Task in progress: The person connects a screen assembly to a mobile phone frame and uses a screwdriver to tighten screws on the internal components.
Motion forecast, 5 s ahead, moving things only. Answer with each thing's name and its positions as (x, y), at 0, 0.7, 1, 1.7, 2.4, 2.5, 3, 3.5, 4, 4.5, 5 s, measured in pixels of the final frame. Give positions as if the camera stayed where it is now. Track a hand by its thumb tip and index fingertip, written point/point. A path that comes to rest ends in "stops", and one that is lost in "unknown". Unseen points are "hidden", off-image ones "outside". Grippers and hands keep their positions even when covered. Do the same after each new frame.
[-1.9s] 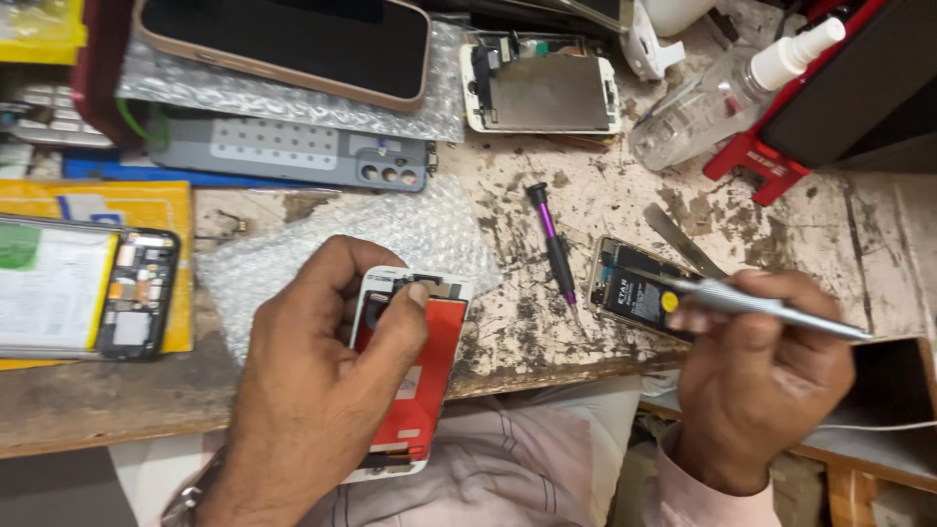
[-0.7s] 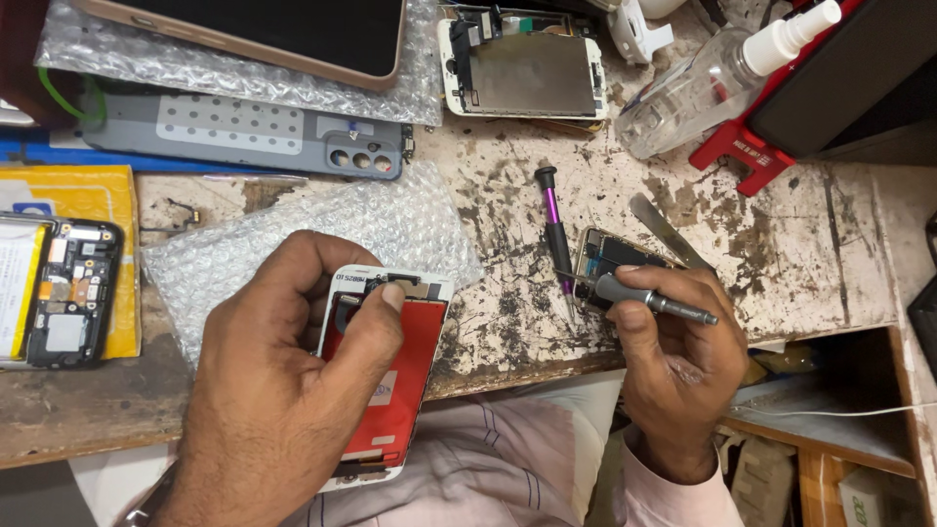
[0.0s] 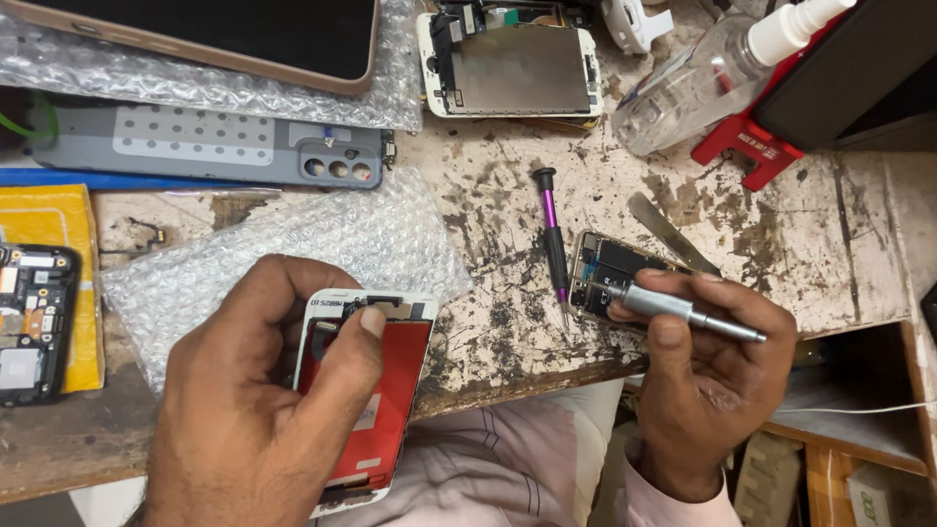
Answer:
silver precision screwdriver: (674, 309) (684, 308) (679, 307) (675, 309) (678, 310) (680, 311) (684, 307) (689, 302) (690, 302) (728, 291) (648, 328)
left hand: (368, 325)/(343, 310) (358, 343)/(332, 328) (356, 343)/(331, 331) (364, 339)/(340, 327) (365, 340)/(344, 325) (364, 337)/(342, 325) (362, 336)/(344, 328) (366, 334)/(344, 322) (362, 336)/(341, 323) (363, 330)/(341, 321) (369, 326)/(347, 317)
right hand: (668, 315)/(704, 293) (684, 316)/(725, 302) (679, 315)/(723, 301) (671, 307)/(716, 305) (675, 307)/(718, 308) (678, 307)/(720, 308) (681, 305)/(732, 307) (693, 303)/(741, 298) (691, 301)/(748, 303) (747, 304)/(818, 274) (648, 323)/(709, 303)

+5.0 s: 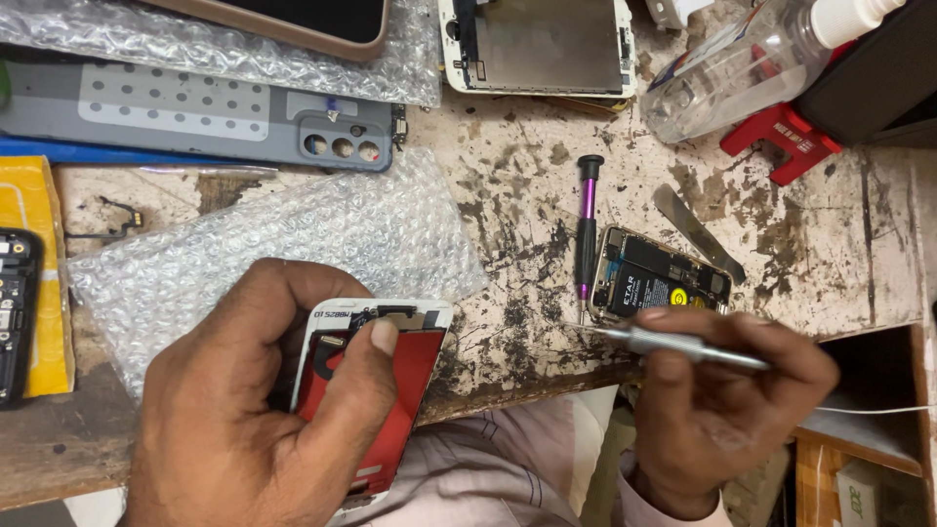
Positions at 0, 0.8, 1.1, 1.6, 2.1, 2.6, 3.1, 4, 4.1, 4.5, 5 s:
white phone screen assembly with red backing: (369, 407) (375, 396) (345, 385) (348, 380) (332, 378) (336, 376) (336, 375) (337, 372) stops
silver precision screwdriver: (676, 346) (654, 344) (649, 328) (568, 329) (543, 322) (539, 321) (531, 336) (528, 343) stops
left hand: (377, 332)/(351, 318) (387, 332)/(363, 313) (365, 347)/(347, 309) (375, 352)/(355, 310) (365, 360)/(340, 322) (366, 359)/(341, 329) (366, 358)/(336, 334) stops
right hand: (677, 340)/(748, 325) (650, 336)/(717, 330) (640, 332)/(703, 309) (562, 326)/(635, 313) (531, 319)/(614, 314) (525, 319)/(612, 314) (521, 328)/(613, 324) (519, 333)/(611, 332) (524, 335)/(616, 335) (522, 337)/(618, 338) (520, 343)/(612, 353)

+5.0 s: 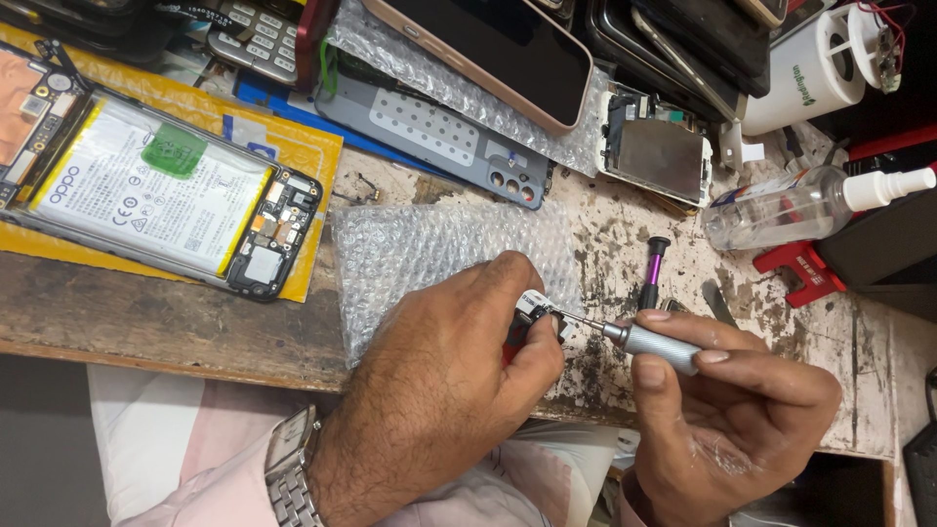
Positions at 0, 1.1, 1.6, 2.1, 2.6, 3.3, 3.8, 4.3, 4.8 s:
silver precision screwdriver: (663, 347) (656, 352) (658, 351) (665, 362) (658, 357) (633, 359) (648, 360) (646, 343) (649, 348)
right hand: (655, 344)/(731, 358) (641, 353)/(713, 363) (646, 352)/(717, 358) (651, 360)/(727, 366) (644, 358)/(722, 365) (611, 378)/(648, 345) (654, 402)/(677, 345) (672, 382)/(687, 346) (655, 388)/(680, 337)

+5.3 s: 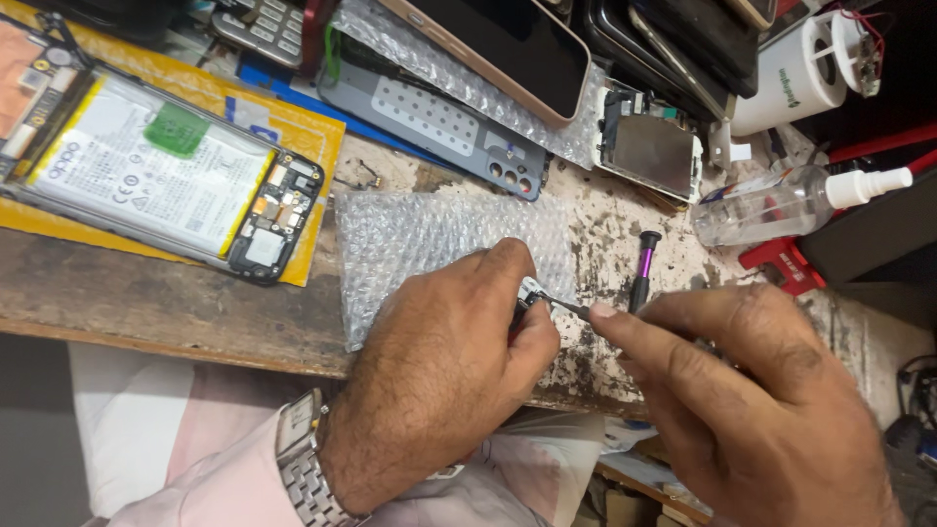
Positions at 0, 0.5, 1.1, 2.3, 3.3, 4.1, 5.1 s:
white phone screen assembly with red backing: (523, 315) (521, 317) (530, 312) (524, 323) (531, 352) (529, 362) (521, 363)
silver precision screwdriver: (638, 332) (633, 331) (622, 321) (688, 343) (631, 378) (633, 372) (618, 385)
left hand: (543, 311)/(513, 295) (541, 312)/(510, 302) (546, 311)/(515, 301) (553, 311)/(519, 298) (555, 286)/(531, 281) (557, 296)/(532, 287) (546, 294)/(521, 284)
right hand: (632, 379)/(612, 320) (629, 354)/(645, 283) (622, 348)/(633, 304) (673, 362)/(735, 350) (632, 395)/(646, 385) (617, 404)/(588, 340) (610, 421)/(563, 349)

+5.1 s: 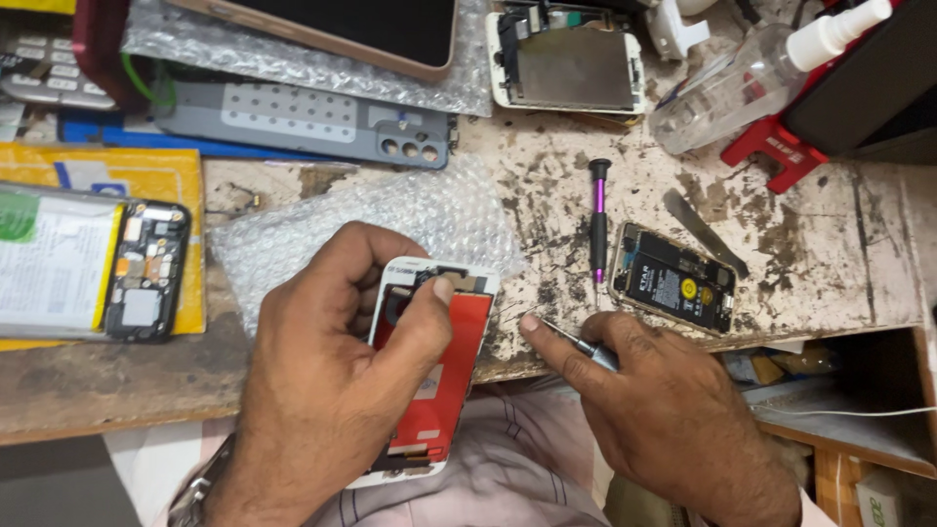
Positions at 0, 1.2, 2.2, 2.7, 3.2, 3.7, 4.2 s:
white phone screen assembly with red backing: (427, 373) (417, 384) (422, 390) (423, 383) (408, 387) stops
silver precision screwdriver: (596, 353) (707, 323) (628, 289) (675, 297) (587, 292) (582, 289) (563, 322)
left hand: (439, 292)/(419, 284) (430, 296)/(407, 247) (439, 300)/(441, 276) (443, 293)/(442, 266) (432, 297)/(427, 258) stops
right hand: (597, 393)/(528, 327) (706, 339)/(711, 310) (605, 292)/(648, 277) (673, 299)/(725, 289) (595, 293)/(624, 270) (591, 290)/(625, 260) (572, 334)/(623, 322)

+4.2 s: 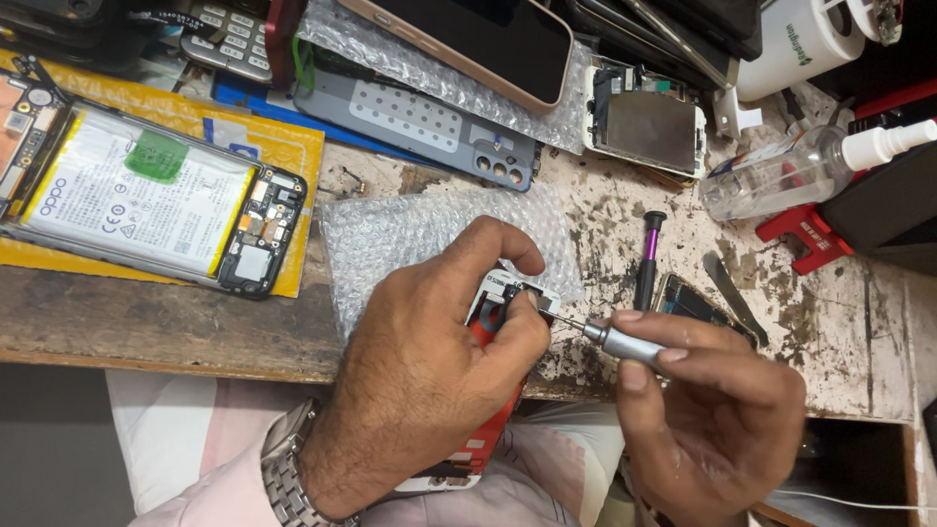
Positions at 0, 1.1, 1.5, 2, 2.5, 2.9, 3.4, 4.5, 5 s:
silver precision screwdriver: (632, 347) (630, 356) (631, 355) (633, 346) (631, 341) (635, 341) (633, 345) (639, 354) (757, 337)
right hand: (639, 359)/(693, 355) (632, 399)/(660, 357) (647, 399)/(658, 342) (639, 392)/(651, 317) (652, 373)/(691, 343) (656, 362)/(675, 329) (619, 365)/(630, 290) (615, 377)/(617, 334) (764, 353)/(785, 352)

